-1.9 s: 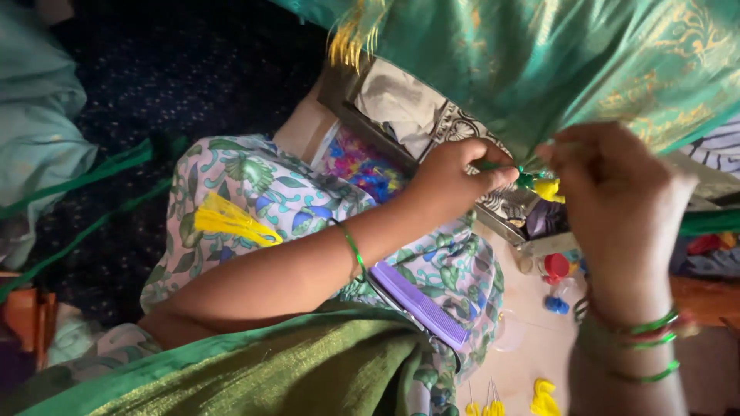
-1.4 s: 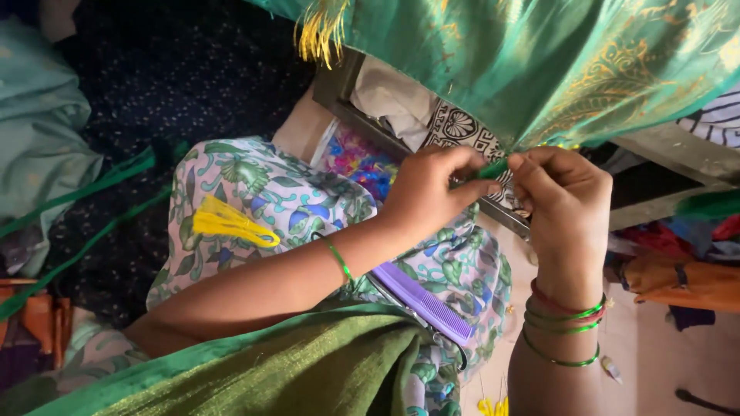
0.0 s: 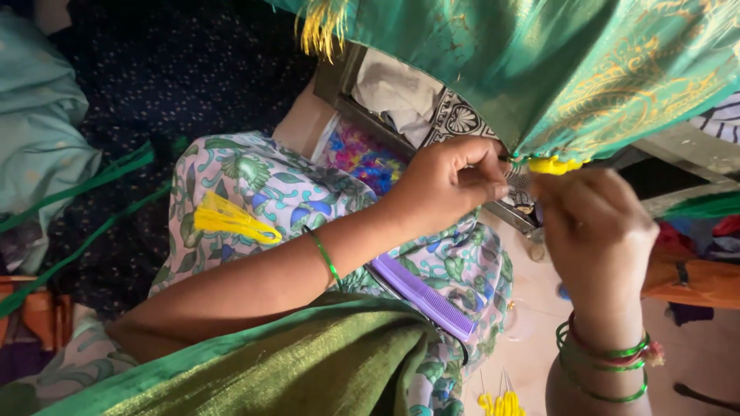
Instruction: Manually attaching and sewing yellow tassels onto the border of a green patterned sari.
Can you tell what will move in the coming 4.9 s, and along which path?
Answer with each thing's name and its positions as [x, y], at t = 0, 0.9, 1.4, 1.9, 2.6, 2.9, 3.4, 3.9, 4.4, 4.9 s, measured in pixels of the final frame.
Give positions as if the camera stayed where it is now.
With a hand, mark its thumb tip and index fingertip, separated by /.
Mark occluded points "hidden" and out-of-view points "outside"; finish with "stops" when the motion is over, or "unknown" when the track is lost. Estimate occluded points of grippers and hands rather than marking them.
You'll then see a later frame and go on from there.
green sari with gold pattern: [543, 64] [544, 65] [541, 61] [541, 64] [534, 64] [533, 59] [528, 62] [527, 64] [529, 70] [534, 67]
green thread bundle: hidden hidden hidden [488, 189] hidden hidden hidden hidden [504, 180] [497, 175]
left hand: [505, 188]/[488, 182] [516, 182]/[505, 178] [516, 184]/[509, 182] [508, 208]/[502, 197] [516, 184]/[513, 182] [509, 172]/[493, 164] [490, 197]/[494, 189] [510, 194]/[502, 171] [502, 178]/[492, 166] [501, 152]/[485, 147]
right hand: [547, 185]/[546, 190] [539, 177]/[523, 160] [529, 184]/[535, 170] [565, 165]/[569, 171] [525, 172]/[561, 130] [526, 168]/[518, 155] [557, 136]/[558, 154] [528, 180]/[528, 178] [527, 187]/[529, 192] [547, 185]/[532, 187]

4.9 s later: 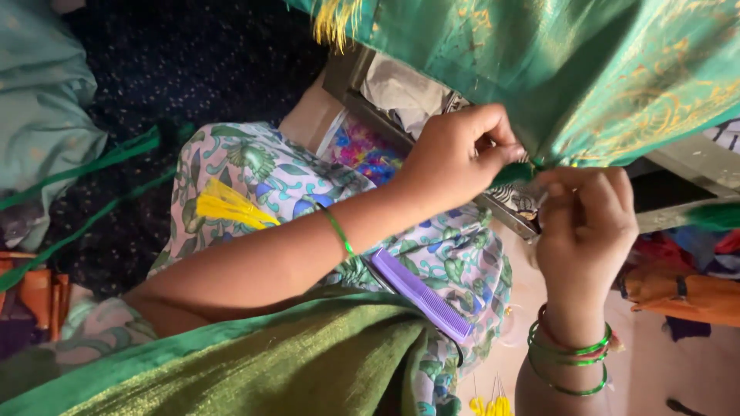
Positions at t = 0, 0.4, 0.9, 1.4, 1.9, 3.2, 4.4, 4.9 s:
green sari with gold pattern: [555, 69] [550, 66] [556, 71] [559, 70] [552, 68] [559, 74] [583, 90] [583, 90]
black-handled scissors: [405, 300] [405, 300] [405, 300] [405, 300] [405, 300] [405, 300] hidden [537, 279]
left hand: [517, 153]/[501, 147] [522, 156]/[503, 154] [528, 161]/[508, 155] [537, 173]/[524, 177] [532, 173]/[533, 166] [512, 155]/[517, 150] [526, 158]/[520, 159] [499, 147]/[486, 153]
right hand: [561, 188]/[546, 190] [535, 178]/[548, 172] [558, 188]/[566, 194] [549, 194]/[553, 201] [549, 173]/[606, 135] [552, 178]/[564, 195] outside/[452, 385] [548, 339]/[529, 327]

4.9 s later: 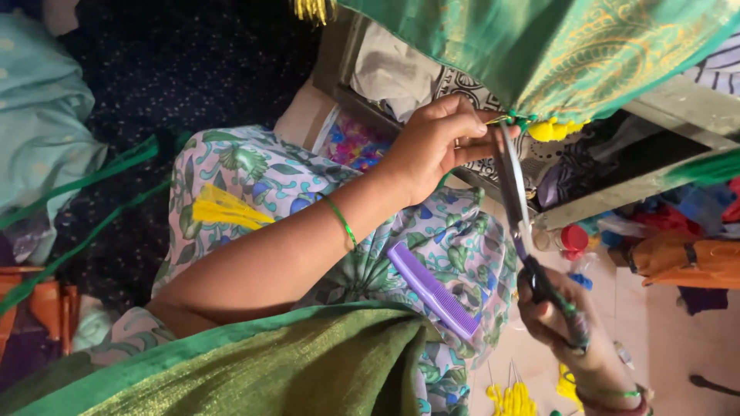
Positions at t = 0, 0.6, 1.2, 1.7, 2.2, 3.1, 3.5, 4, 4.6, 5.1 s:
green sari with gold pattern: [543, 49] [553, 45] [545, 40] [545, 40] [545, 40] [545, 40] [520, 36] [542, 55] [525, 35] [525, 35]
black-handled scissors: [526, 248] [578, 264] [592, 200] [570, 167] [550, 192] [394, 275] stops
green thread bundle: hidden [492, 132] [485, 150] [490, 145] [461, 148] [467, 150] [532, 177] [596, 297] [418, 223] [485, 214]
sewing needle: hidden hidden hidden hidden hidden hidden hidden [668, 311] [456, 166] [485, 170]
left hand: [477, 120]/[465, 127] [538, 114]/[541, 108] [507, 127]/[518, 128] [499, 129]/[510, 133] [470, 136]/[479, 140] [475, 107]/[503, 115] [513, 117]/[525, 92] [535, 134]/[543, 148] [467, 187]/[468, 193] [490, 200]/[482, 189]
right hand: [542, 307]/[524, 299] [572, 326]/[582, 317] [588, 266]/[624, 234] [579, 237]/[627, 213] [571, 256]/[605, 245] [477, 168]/[446, 147] [539, 172]/[545, 149] [640, 285]/[640, 278] [451, 220]/[438, 207] [492, 185]/[495, 179]

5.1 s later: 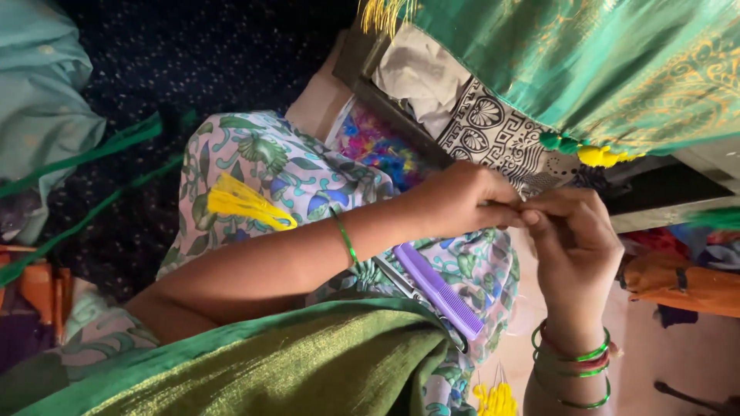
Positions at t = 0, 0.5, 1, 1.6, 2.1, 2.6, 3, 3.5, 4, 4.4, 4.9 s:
green sari with gold pattern: [584, 64] [584, 64] [584, 54] [570, 56] [580, 54] [577, 54] [582, 62] [580, 50] [586, 49] [592, 50] [580, 43]
green thread bundle: [512, 239] [600, 237] [537, 263] [478, 181] [483, 177] [479, 188] [493, 185] [515, 181] [541, 175] [546, 178] [536, 175]
sewing needle: [520, 196] hidden hidden hidden hidden hidden [538, 170] [579, 155] hidden hidden hidden
left hand: [523, 227]/[513, 214] [492, 236]/[480, 231] [541, 135]/[529, 149] [516, 150]/[520, 152] [533, 148]/[542, 129] [577, 124]/[548, 144] [566, 142]/[524, 194] [550, 163]/[552, 172] [565, 148]/[564, 177] [563, 153]/[556, 188] [550, 148]/[522, 192]
right hand: [527, 213]/[532, 208] [727, 252]/[704, 247] [574, 222]/[579, 213] [521, 168]/[517, 170] [540, 161]/[542, 159] [529, 171]/[520, 161] [534, 175]/[524, 171] [604, 162]/[626, 144] [586, 153]/[606, 166] [648, 143]/[641, 149] [603, 156]/[608, 164]

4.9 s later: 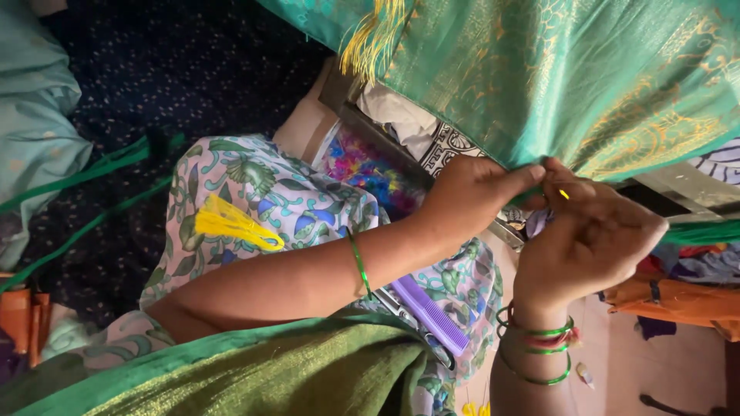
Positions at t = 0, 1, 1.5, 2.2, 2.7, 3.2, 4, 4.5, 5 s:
green sari with gold pattern: [561, 81] [561, 85] [561, 82] [569, 99] [553, 89] [559, 107] [581, 114] [582, 108] [585, 88]
purple comb: [429, 312] [429, 312] [429, 312] [429, 312] [429, 312] [429, 312] [420, 295] [424, 292] [515, 232]
green thread bundle: [523, 199] [530, 200] [633, 176] [517, 236] [502, 184] [481, 205] [488, 197] [482, 194] [494, 197]
left hand: [535, 174]/[510, 214] [552, 169]/[561, 189] [525, 161]/[534, 167] [525, 195]/[540, 182] [496, 180]/[501, 173] [544, 164]/[519, 172] [543, 167]/[536, 164] [541, 170]/[532, 179] [535, 166]/[528, 171]
right hand: [584, 183]/[588, 191] [612, 176]/[607, 181] unknown

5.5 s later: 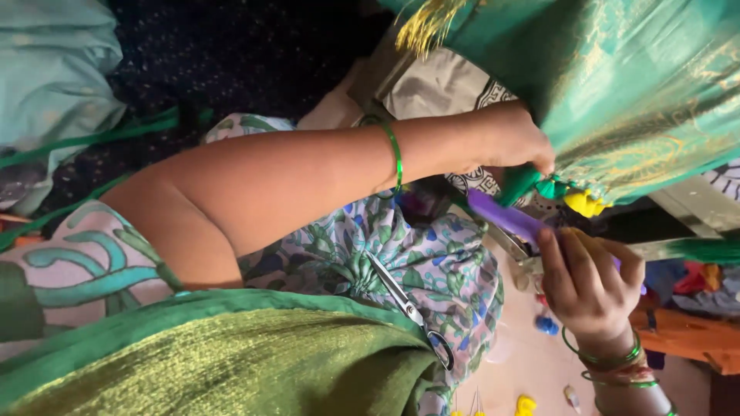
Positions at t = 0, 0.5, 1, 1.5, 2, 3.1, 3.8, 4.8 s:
green sari with gold pattern: [601, 87] [597, 98] [595, 100] [583, 96] [581, 92] [575, 91] [583, 91] [576, 102]
purple comb: [526, 226] [440, 301] stops
green thread bundle: [517, 185] [527, 168] [504, 212] [506, 235] [515, 226] [513, 170] [531, 176] [512, 211]
left hand: [548, 168]/[534, 164] [526, 182]/[524, 184] [536, 194]/[507, 184] [553, 180]/[516, 187] [539, 180]/[529, 186] [510, 162]/[512, 168] [527, 176]/[516, 170] [538, 196]/[516, 205]
right hand: [552, 250]/[540, 230] [456, 279]/[462, 251] [555, 193]/[534, 192] [540, 217]/[507, 216] [559, 215]/[513, 213] [562, 153]/[533, 145] [556, 163]/[532, 135] [505, 223]/[493, 228]

